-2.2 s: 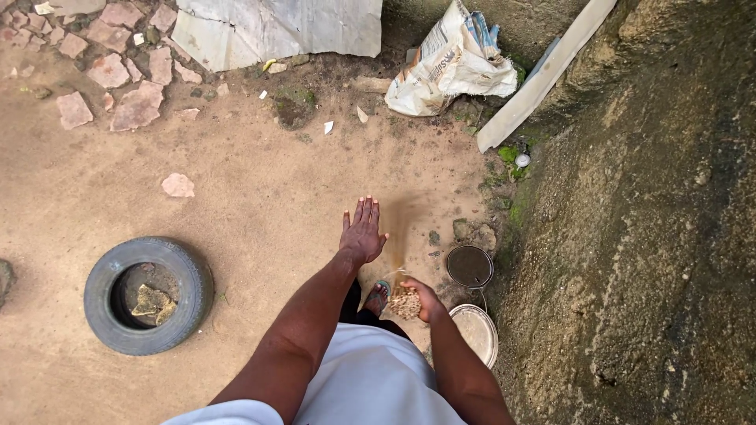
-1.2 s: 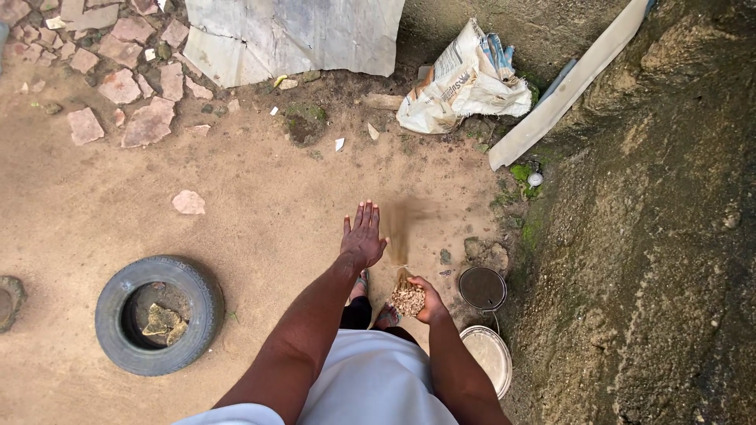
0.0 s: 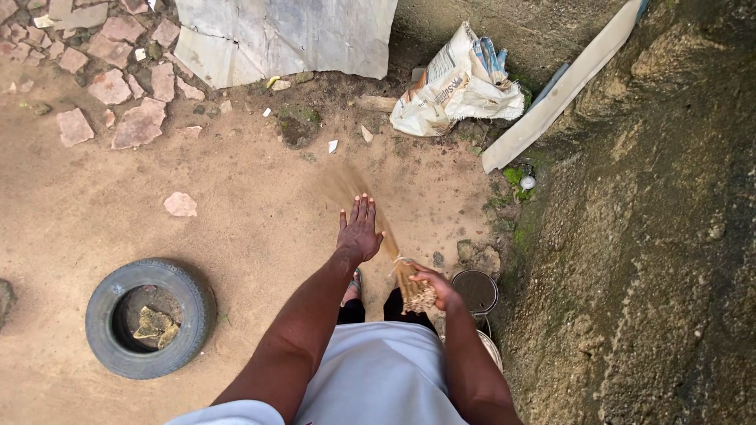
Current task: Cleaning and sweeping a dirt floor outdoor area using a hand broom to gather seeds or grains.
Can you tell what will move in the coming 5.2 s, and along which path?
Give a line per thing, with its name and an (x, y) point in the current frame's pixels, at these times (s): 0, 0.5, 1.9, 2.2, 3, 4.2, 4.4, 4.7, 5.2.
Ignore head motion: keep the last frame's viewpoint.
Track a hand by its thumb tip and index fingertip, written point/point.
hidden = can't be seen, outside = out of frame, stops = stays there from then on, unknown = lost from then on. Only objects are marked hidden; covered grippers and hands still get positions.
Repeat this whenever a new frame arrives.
straw hand broom: (387, 242) (455, 241) (399, 238) (440, 202) (415, 199) (426, 183) (397, 212) (379, 216) (411, 179)
left hand: (384, 233)/(370, 199) (386, 231)/(369, 199) (395, 224)/(367, 201) (393, 222)/(367, 200) (387, 217)/(356, 198) (374, 213)/(342, 198) (373, 214)/(341, 200) (372, 213)/(339, 199) (367, 206)/(332, 195)
right hand: (413, 278)/(405, 264) (455, 257)/(447, 257) (430, 260)/(419, 242) (458, 234)/(459, 216) (441, 227)/(433, 209) (436, 205)/(434, 196) (417, 230)/(411, 220) (413, 233)/(402, 218) (421, 197)/(415, 202)

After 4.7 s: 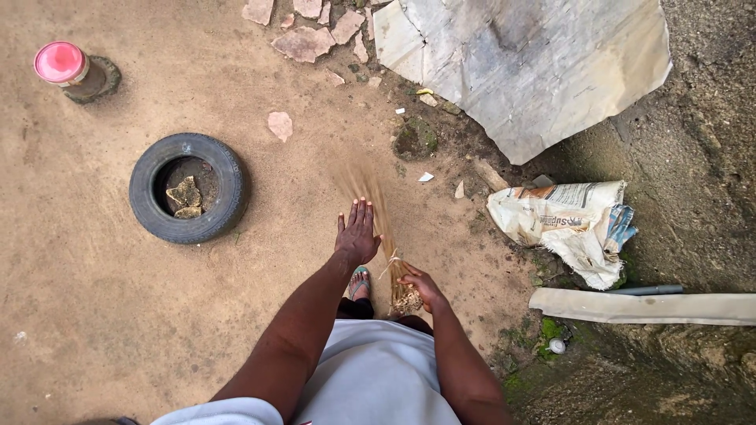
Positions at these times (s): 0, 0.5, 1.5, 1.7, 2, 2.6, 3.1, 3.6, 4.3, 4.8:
straw hand broom: (386, 243) (437, 238) (440, 235) (410, 242) (418, 224) (426, 239) (443, 202) (418, 233) (427, 205) (409, 193)
left hand: (382, 236)/(369, 203) (383, 227)/(366, 195) (400, 229)/(373, 205) (401, 232)/(374, 209) (402, 233)/(373, 211) (403, 229)/(372, 210) (399, 227)/(368, 208) (394, 222)/(363, 204) stops
right hand: (399, 280)/(402, 261) (431, 259)/(424, 258) (442, 252)/(434, 255) (428, 261)/(414, 258) (445, 258)/(438, 239) (436, 252)/(430, 256) (456, 244)/(456, 221) (421, 245)/(414, 252) (425, 232)/(430, 219) (431, 224)/(427, 208)

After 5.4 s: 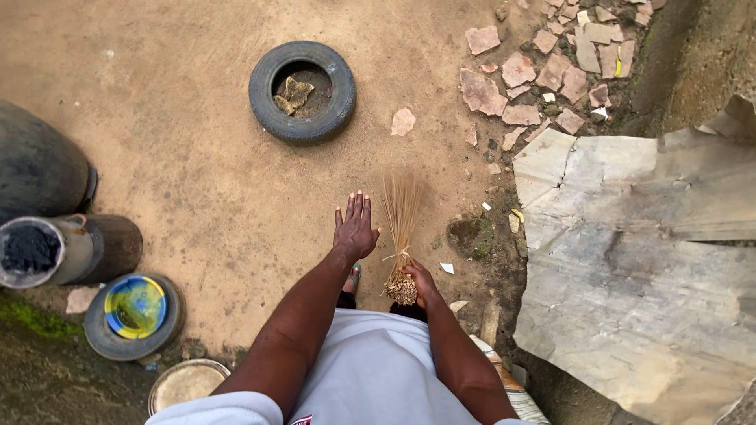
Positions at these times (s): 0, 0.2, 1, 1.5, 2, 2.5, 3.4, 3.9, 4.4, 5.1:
straw hand broom: (402, 240) (399, 226) (411, 251) (404, 239) (440, 243) (398, 236) (411, 226) (400, 257) (414, 219) (412, 226)
left hand: (380, 229)/(366, 196) (384, 233)/(367, 201) (383, 245)/(358, 218) (388, 243)/(359, 218) (387, 240)/(358, 216) (388, 239)/(360, 215) (386, 237)/(358, 212) (383, 236)/(354, 212) (383, 232)/(353, 209) (378, 230)/(347, 210)
right hand: (400, 268)/(411, 259) (399, 268)/(407, 251) (417, 273)/(413, 269) (423, 267)/(423, 248) (450, 268)/(446, 266) (415, 270)/(413, 249) (415, 261)/(421, 247) (407, 273)/(401, 277) (412, 252)/(426, 238) (417, 245)/(418, 244)

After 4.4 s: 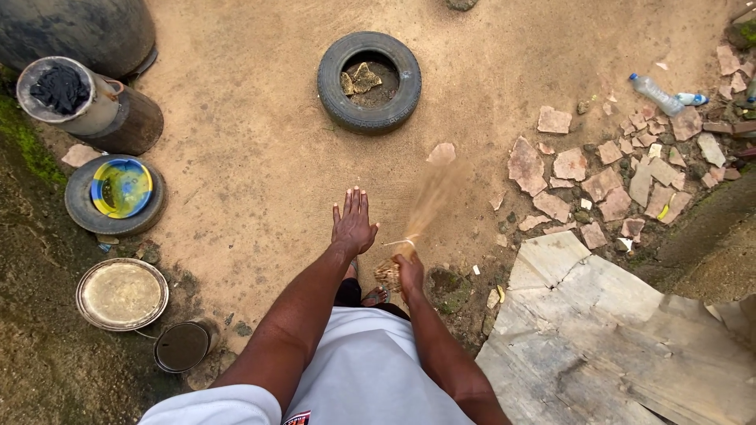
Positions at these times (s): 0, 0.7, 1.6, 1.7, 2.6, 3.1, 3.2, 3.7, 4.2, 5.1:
straw hand broom: (415, 228) (411, 235) (395, 226) (413, 223) (404, 214) (428, 204) (414, 215) (444, 207) (425, 215) (418, 207)
left hand: (379, 224)/(362, 191) (375, 220)/(356, 189) (379, 211)/(355, 182) (380, 210)/(355, 183) (390, 206)/(362, 180) (391, 202)/(364, 177) (392, 202)/(365, 176) (392, 202)/(366, 176) (393, 199)/(367, 172) (394, 198)/(369, 170)
right hand: (397, 256)/(417, 251) (406, 253)/(408, 254) (399, 245)/(394, 248) (414, 236)/(407, 241) (408, 227)/(402, 234) (442, 232)/(437, 226) (430, 239)/(424, 235) (444, 224)/(438, 231) (454, 257)/(452, 238) (436, 237)/(434, 228)

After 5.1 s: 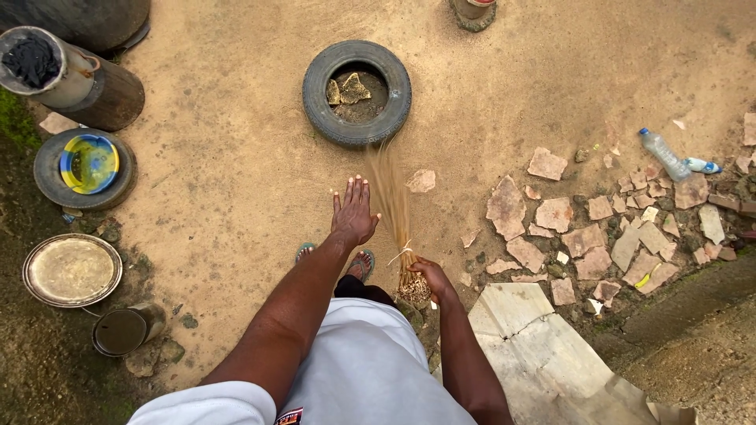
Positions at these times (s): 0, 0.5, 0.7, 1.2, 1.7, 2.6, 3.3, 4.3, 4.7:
straw hand broom: (402, 233) (435, 231) (428, 229) (366, 247) (387, 218) (375, 200) (382, 213) (387, 192) (342, 201)
left hand: (379, 215)/(364, 181) (371, 217)/(355, 185) (371, 218)/(353, 185) (365, 217)/(345, 185) (360, 217)/(335, 188) (350, 211)/(324, 182) (343, 207)/(316, 179) (337, 201)/(308, 176) (338, 202)/(310, 173)
right hand: (409, 267)/(412, 258) (421, 257)/(437, 255) (419, 259)/(435, 253) (385, 264)/(386, 255) (393, 245)/(397, 239) (382, 237)/(389, 220) (378, 244)/(382, 241) (375, 223)/(384, 216) (349, 230)/(360, 211)

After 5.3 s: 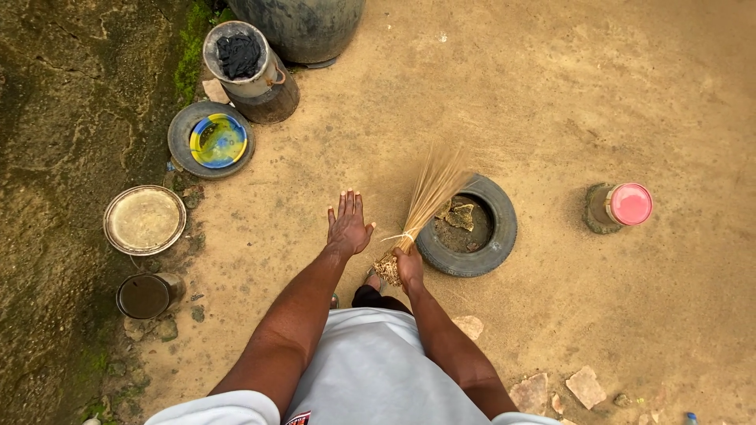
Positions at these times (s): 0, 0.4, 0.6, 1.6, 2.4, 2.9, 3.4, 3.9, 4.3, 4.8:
straw hand broom: (417, 221) (367, 239) (377, 241) (372, 246) (372, 234) (432, 225) (366, 228) (438, 228) (395, 196) (427, 231)
left hand: (374, 224)/(356, 192) (375, 222)/(360, 187) (375, 219)/(359, 186) (376, 215)/(363, 179) (382, 210)/(369, 176) (378, 206)/(364, 171) (376, 201)/(364, 165) stops
right hand: (395, 250)/(413, 241) (367, 254)/(380, 238) (375, 262)/(376, 259) (371, 264)/(370, 261) (372, 249)/(383, 239) (408, 238)/(411, 239) (366, 239)/(375, 227) (416, 238)/(421, 244) (386, 224)/(398, 218) (410, 239)/(411, 244)

